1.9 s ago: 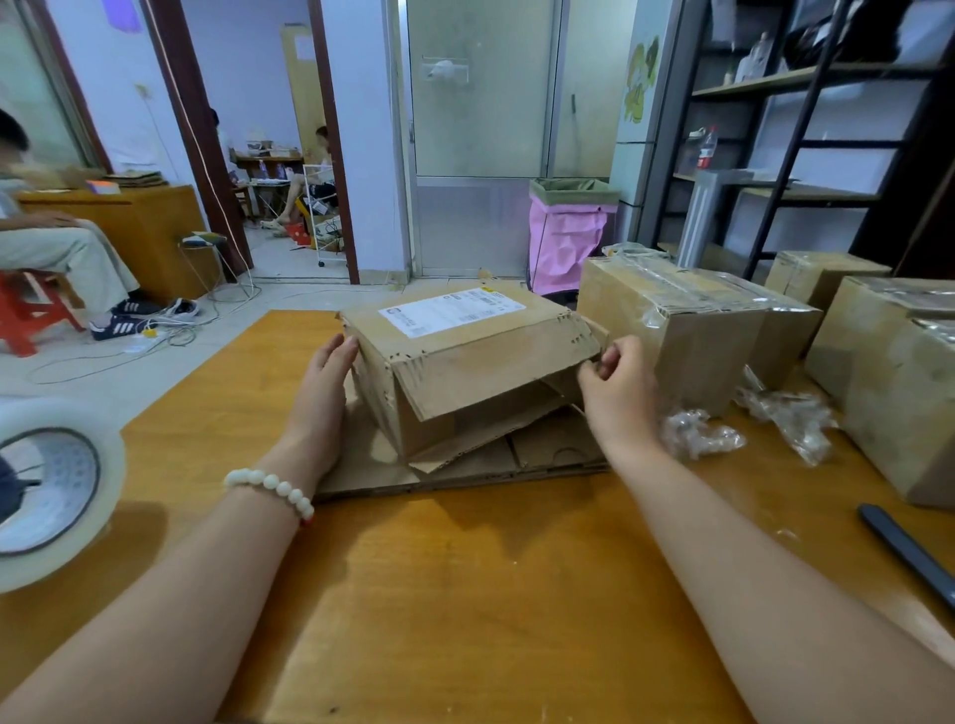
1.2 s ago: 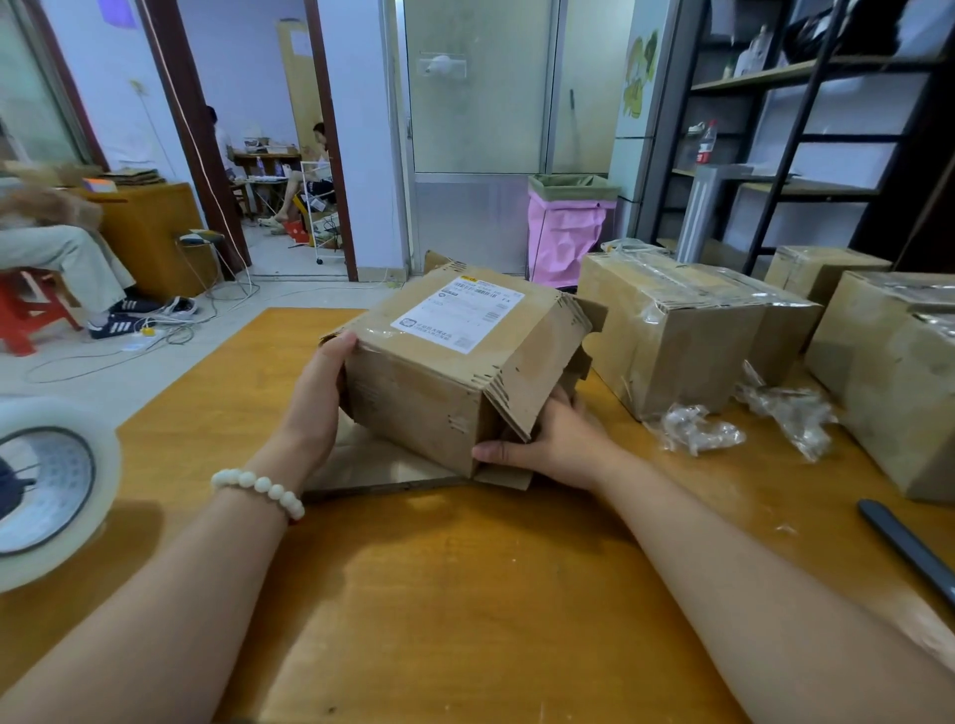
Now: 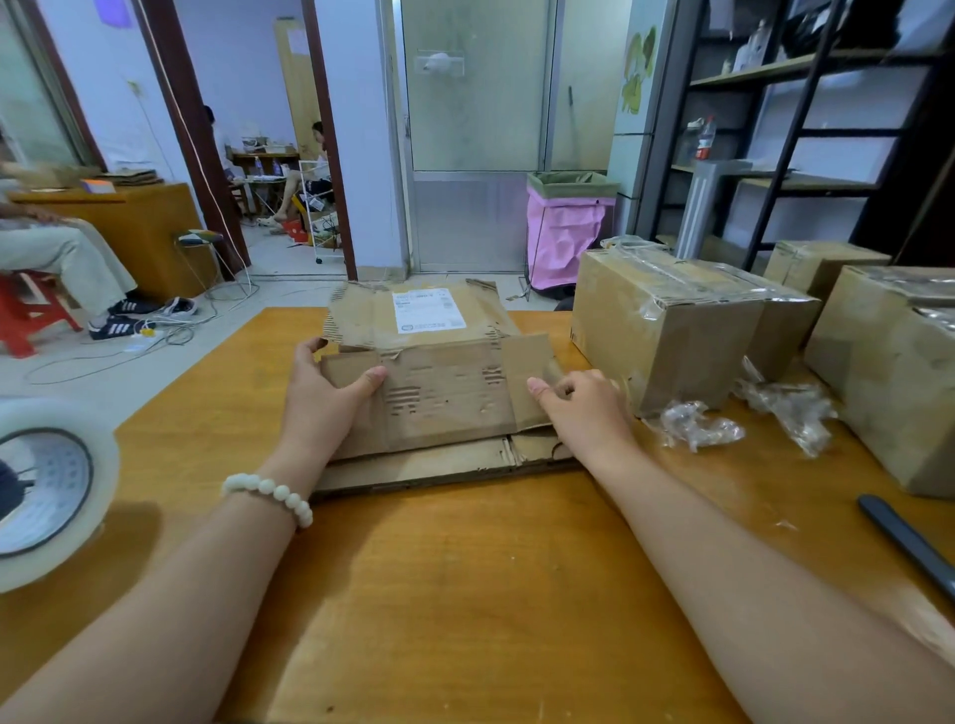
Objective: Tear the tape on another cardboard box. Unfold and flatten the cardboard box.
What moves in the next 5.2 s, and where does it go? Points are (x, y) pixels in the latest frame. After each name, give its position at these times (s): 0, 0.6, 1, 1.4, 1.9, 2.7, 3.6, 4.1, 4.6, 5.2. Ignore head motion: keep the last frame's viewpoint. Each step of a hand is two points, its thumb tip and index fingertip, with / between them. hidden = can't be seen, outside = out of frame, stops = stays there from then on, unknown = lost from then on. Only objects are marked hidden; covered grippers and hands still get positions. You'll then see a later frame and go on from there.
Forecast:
cardboard box with white shipping label: (433, 366) (447, 380) (448, 370) (465, 379) (451, 372) (439, 376) (446, 388) (456, 382) (455, 373) (315, 364)
flattened brown cardboard: (440, 461) (415, 480) (428, 480) (432, 476) (435, 474) (436, 454) (417, 427) stops
taped brown cardboard box: (661, 328) (661, 328) (661, 328) (661, 328) (661, 328) (661, 328) (661, 328) (661, 328) (650, 322) (497, 311)
left hand: (382, 364)/(327, 331) (403, 384)/(423, 390) (435, 419)/(458, 386) (379, 365)/(386, 355) (417, 459)/(354, 362) (292, 402)/(343, 384) (452, 437)/(416, 376) (436, 435)/(411, 376) (442, 431)/(413, 372) (402, 368)/(359, 324)
right hand: (530, 377)/(550, 400) (512, 398)/(563, 367) (477, 408)/(554, 369) (476, 435)/(551, 382) (464, 457)/(534, 381) (591, 412)/(540, 375) (526, 396)/(564, 369) (656, 300)/(772, 285) (641, 306)/(734, 263) (533, 330)/(583, 273)

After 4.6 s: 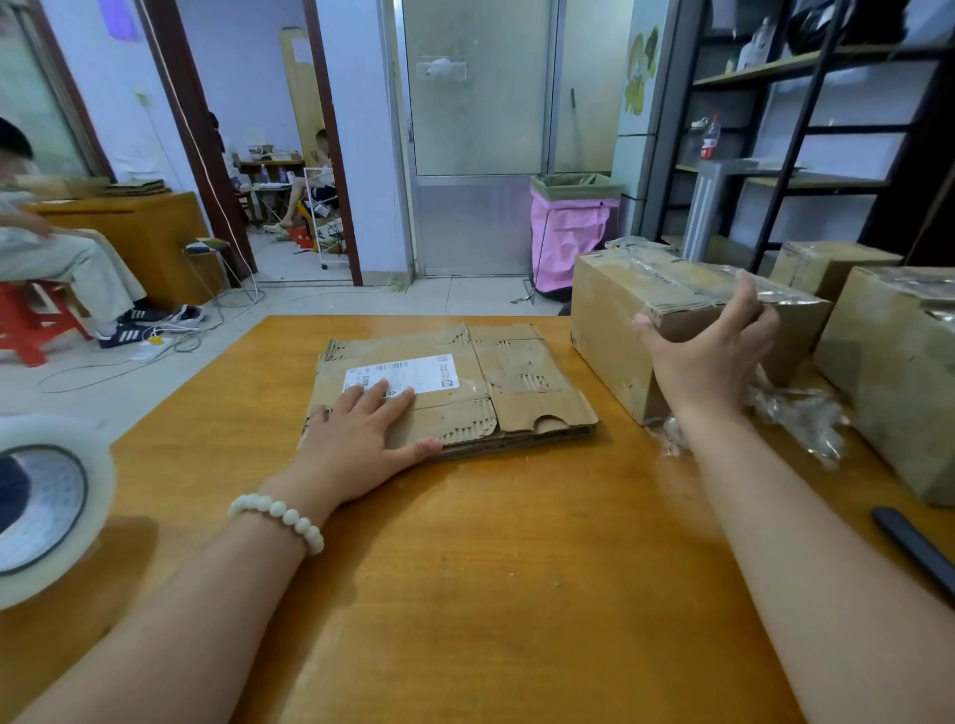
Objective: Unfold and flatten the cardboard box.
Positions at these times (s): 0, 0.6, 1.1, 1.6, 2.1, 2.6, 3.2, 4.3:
cardboard box with white shipping label: (448, 387) (301, 382) stops
taped brown cardboard box: (652, 328) (494, 322) (457, 360) (442, 332) (425, 337) (457, 308) (441, 297) (445, 305)
left hand: (439, 443)/(412, 381) (398, 379)/(357, 334) (393, 372)/(357, 323) (420, 369)/(364, 331) (416, 369)/(365, 334) (428, 388)/(359, 336) (431, 397)/(418, 363) (378, 348)/(401, 343)
right hand: (643, 312)/(738, 267) (530, 339)/(582, 279) (507, 369)/(544, 291) (459, 401)/(508, 310) (453, 407)/(479, 318) (500, 332)/(560, 292) (493, 350)/(500, 374) (486, 356)/(517, 416)

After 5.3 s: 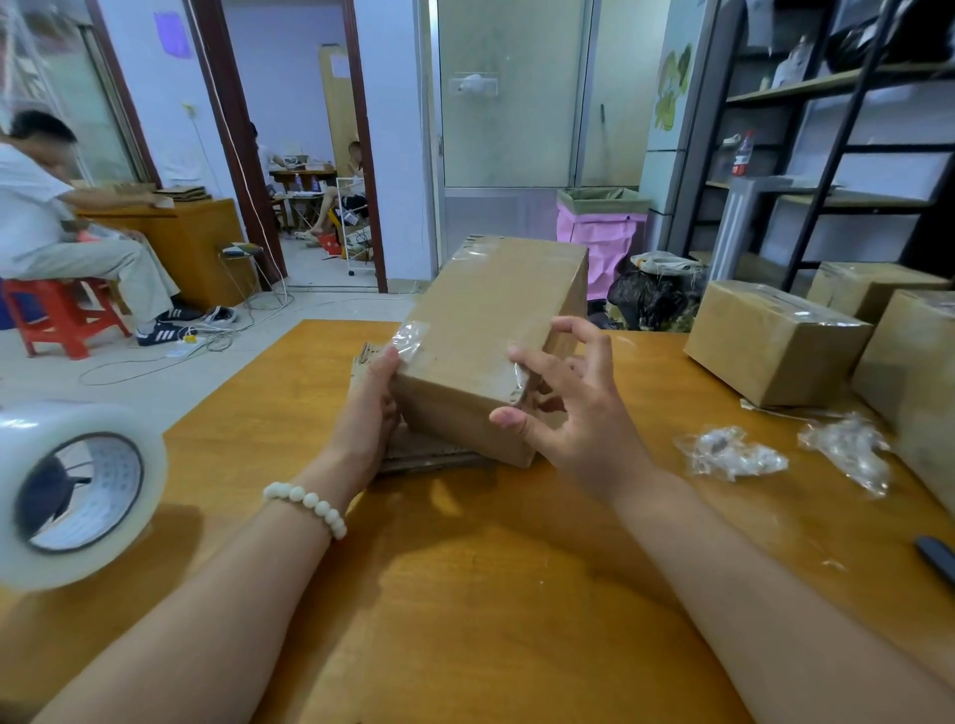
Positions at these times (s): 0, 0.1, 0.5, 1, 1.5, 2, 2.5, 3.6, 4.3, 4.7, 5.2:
taped brown cardboard box: (489, 343) (493, 347) (506, 354) (518, 352) (526, 354) (532, 355) (542, 366) (562, 368) (561, 369) (558, 375) (554, 374)
left hand: (400, 348)/(426, 362) (397, 343)/(424, 359) (474, 387)/(394, 307) (509, 453)/(400, 322) (509, 467)/(405, 332) (504, 464)/(410, 335) (503, 467)/(421, 329) (511, 479)/(450, 340) (511, 477)/(442, 336) (509, 477)/(439, 340) (514, 452)/(438, 336)
right hand: (495, 409)/(502, 355) (484, 423)/(498, 369) (474, 413)/(499, 355) (476, 401)/(496, 374) (472, 404)/(490, 368) (469, 405)/(481, 374) (469, 417)/(474, 381) (495, 412)/(503, 419) (511, 401)/(504, 415) (516, 403)/(502, 388) (514, 392)/(494, 363)

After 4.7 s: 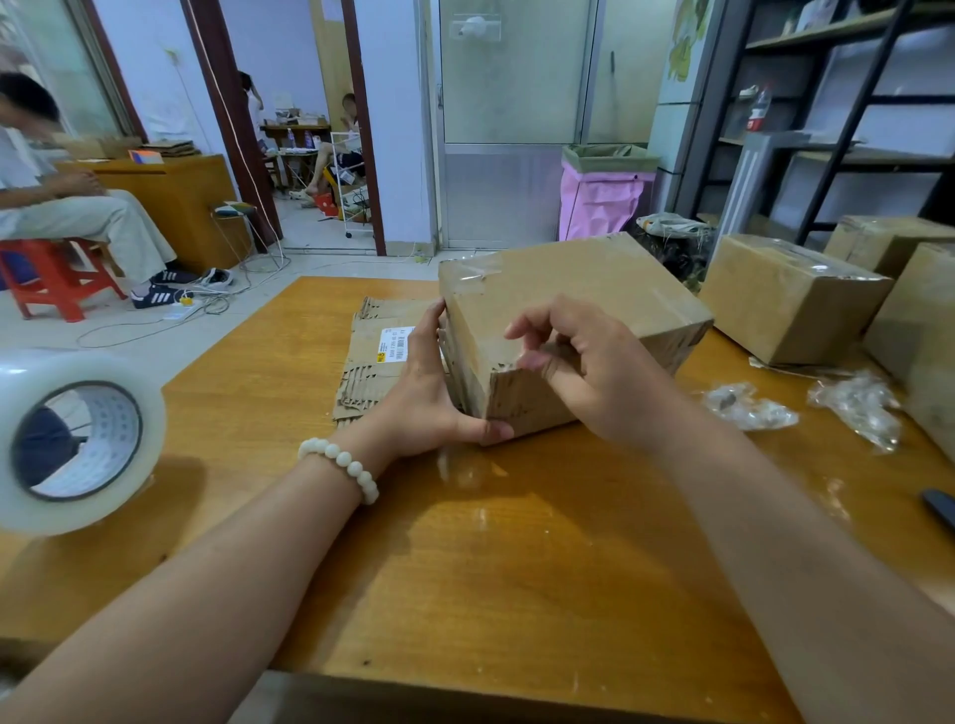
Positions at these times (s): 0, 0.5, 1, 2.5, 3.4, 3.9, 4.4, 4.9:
taped brown cardboard box: (567, 325) (563, 325) (554, 312) (487, 301) (475, 300) stops
strip of clear packing tape: hidden (513, 343) (519, 354) (523, 368) (518, 367) stops
left hand: (514, 430)/(442, 292) (520, 404)/(441, 288) (508, 385)/(420, 277) (484, 339)/(468, 302) (470, 332)/(458, 302) (470, 328)/(462, 301) (458, 320)/(451, 298) (454, 321)/(448, 297)
right hand: (523, 354)/(509, 337) (521, 342)/(501, 312) (519, 344)/(531, 335) (498, 373)/(534, 380) (515, 363)/(530, 355) (512, 358)/(517, 356) (508, 385)/(516, 361) (505, 370)/(511, 372)

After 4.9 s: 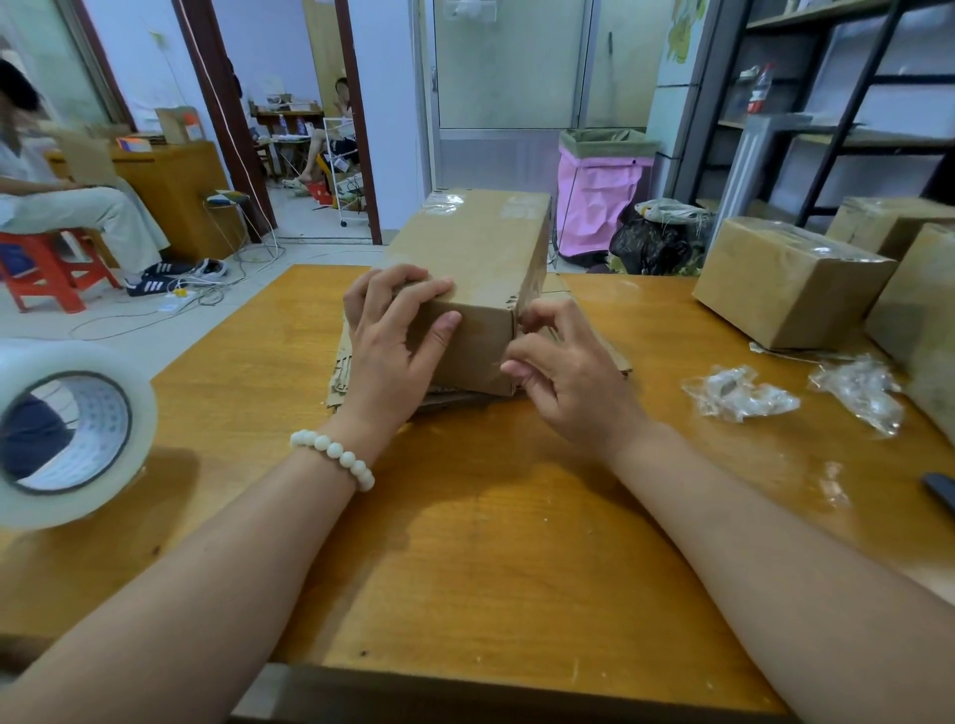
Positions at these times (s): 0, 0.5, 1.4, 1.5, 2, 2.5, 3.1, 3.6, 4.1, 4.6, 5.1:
taped brown cardboard box: (470, 284) (473, 285) (473, 281) (476, 283) (481, 286) (489, 285) (495, 284) (491, 282) (493, 281) (496, 283) (512, 289)
strip of clear packing tape: (512, 358) (494, 357) (502, 336) (507, 337) (505, 340) (502, 352) (521, 363) (517, 353) (522, 346) (511, 358) (528, 352)
left hand: (449, 306)/(443, 283) (486, 327)/(411, 285) (492, 352)/(421, 269) (499, 370)/(410, 259) (481, 368)/(415, 262) (493, 372)/(429, 271) (485, 362)/(430, 277) (493, 357)/(427, 274) (492, 353)/(430, 279) (496, 353)/(433, 277) (482, 354)/(433, 276)
right hand: (502, 356)/(508, 359) (490, 374)/(493, 376) (497, 364)/(513, 281) (501, 362)/(512, 286) (517, 360)/(509, 302) (511, 324)/(530, 330) (521, 347)/(535, 306) (514, 342)/(534, 324) (528, 350)/(540, 355) (516, 336)/(532, 335) (516, 362)/(546, 371)

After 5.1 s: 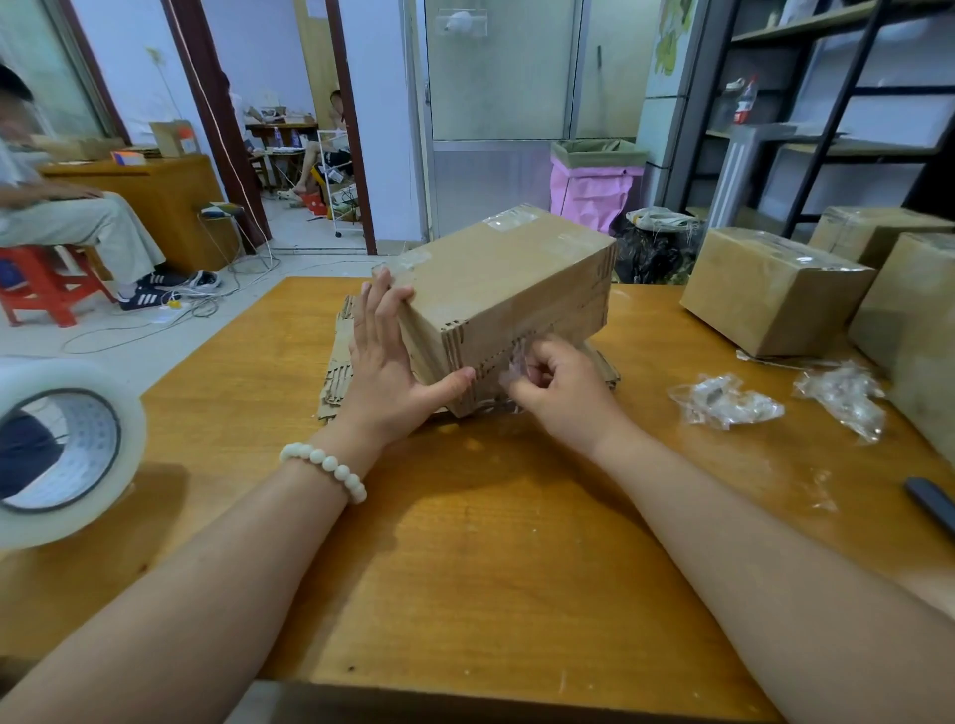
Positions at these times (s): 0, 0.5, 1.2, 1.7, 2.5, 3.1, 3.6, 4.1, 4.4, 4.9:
taped brown cardboard box: (500, 302) (495, 300) (499, 298) (499, 296) (498, 289) stops
strip of clear packing tape: (516, 363) (514, 370) (516, 369) (505, 358) (514, 340) (510, 335) (521, 310) (517, 306) (512, 310) (541, 312)
left hand: (471, 366)/(422, 289) (466, 362)/(415, 285) (473, 363)/(420, 287) (471, 361)/(414, 284) (476, 359)/(419, 292) (478, 355)/(399, 273) (448, 324)/(374, 266) (475, 355)/(378, 279) (476, 360)/(383, 280) (481, 366)/(384, 276)
right hand: (505, 373)/(534, 382) (519, 379)/(496, 373) (486, 357)/(522, 346) (475, 394)/(504, 373) (489, 382)/(506, 386) (487, 365)/(485, 376) (499, 358)/(524, 369) (482, 363)/(494, 366) (505, 351)/(514, 374) (538, 343)/(543, 295)

